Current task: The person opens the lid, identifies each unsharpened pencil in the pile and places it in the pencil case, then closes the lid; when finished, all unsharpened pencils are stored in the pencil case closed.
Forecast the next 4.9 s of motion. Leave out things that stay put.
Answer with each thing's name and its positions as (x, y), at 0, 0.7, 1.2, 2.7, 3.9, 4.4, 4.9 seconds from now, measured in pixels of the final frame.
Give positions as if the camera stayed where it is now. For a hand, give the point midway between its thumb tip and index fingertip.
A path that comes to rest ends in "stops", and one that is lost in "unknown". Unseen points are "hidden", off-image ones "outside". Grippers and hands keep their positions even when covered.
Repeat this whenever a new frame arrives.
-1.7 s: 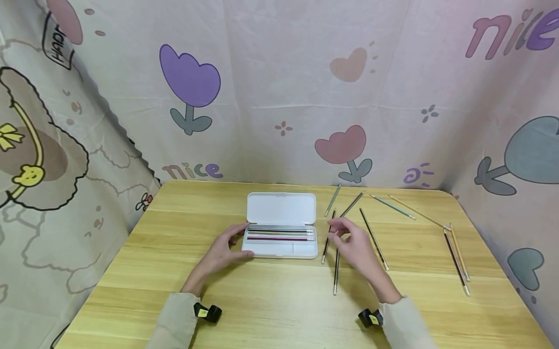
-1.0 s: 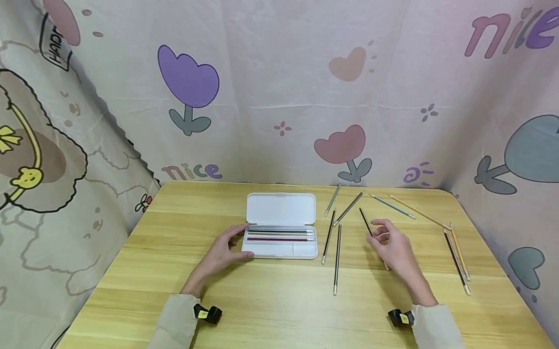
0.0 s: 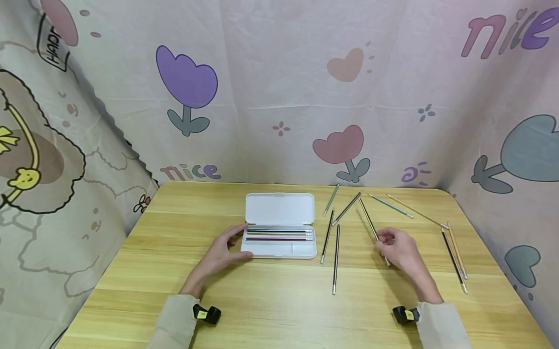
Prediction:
dark green unsharpened pencil: (374, 232) (332, 232) (319, 237) (279, 234) stops
dark striped unsharpened pencil: (336, 260) (336, 260) (336, 260) (336, 260) (336, 260) (347, 259) (349, 252)
right hand: (374, 242) (353, 241) (335, 242) (295, 237) (331, 247) (340, 253) (343, 251)

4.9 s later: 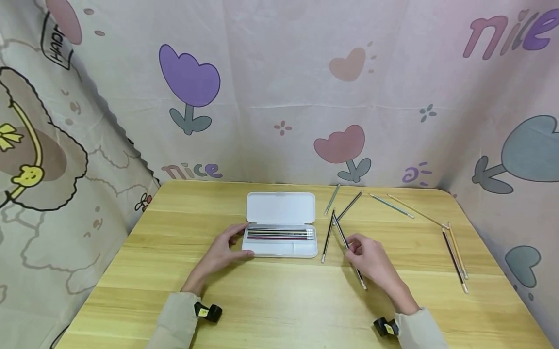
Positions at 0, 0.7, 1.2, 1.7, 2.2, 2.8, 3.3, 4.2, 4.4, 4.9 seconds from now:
dark striped unsharpened pencil: (349, 251) (332, 230) (318, 240) (312, 234) (308, 232) (288, 232) (279, 232) hidden hidden hidden
right hand: (344, 251) (336, 238) (324, 243) (323, 238) (323, 233) (308, 232) (296, 234) (312, 199) (312, 198) (312, 209)

